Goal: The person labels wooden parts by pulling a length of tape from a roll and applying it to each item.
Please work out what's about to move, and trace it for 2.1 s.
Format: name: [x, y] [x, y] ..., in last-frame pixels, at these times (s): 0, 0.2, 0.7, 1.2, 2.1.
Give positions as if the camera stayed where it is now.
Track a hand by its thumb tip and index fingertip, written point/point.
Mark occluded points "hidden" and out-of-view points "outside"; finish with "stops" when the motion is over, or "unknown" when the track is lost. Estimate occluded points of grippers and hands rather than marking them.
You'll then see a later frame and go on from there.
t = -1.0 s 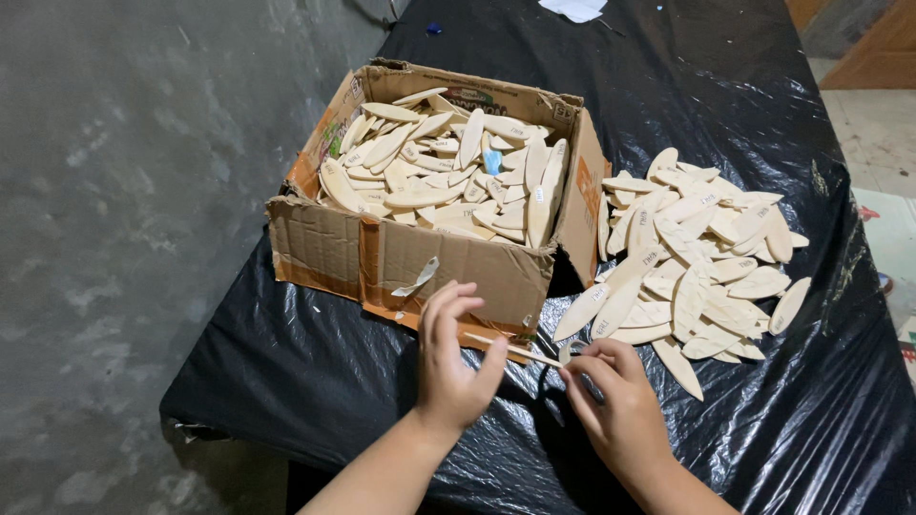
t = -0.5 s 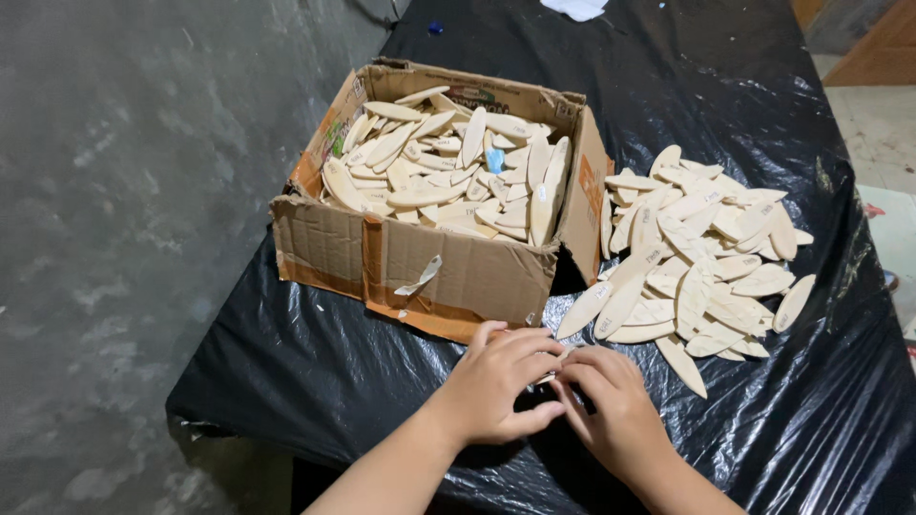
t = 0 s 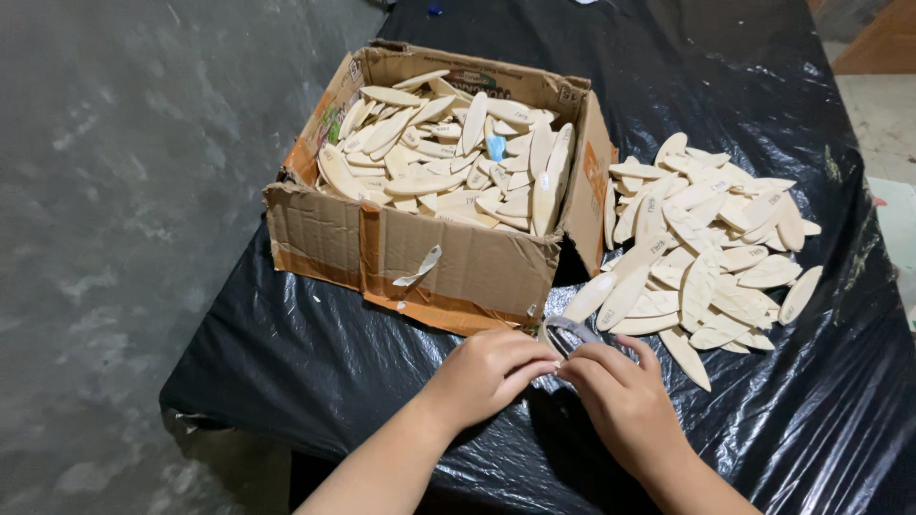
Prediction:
roll of clear tape: [572, 343] [584, 345] [571, 358] [568, 366] [582, 392]
left hand: [553, 367]/[558, 364] [552, 371]/[550, 367] [541, 374]/[546, 377] [546, 383]/[553, 383] [562, 386]/[577, 343]
right hand: [573, 370]/[567, 371] [563, 376]/[565, 373] [561, 388]/[562, 379] [559, 397]/[561, 381] [622, 366]/[620, 367]

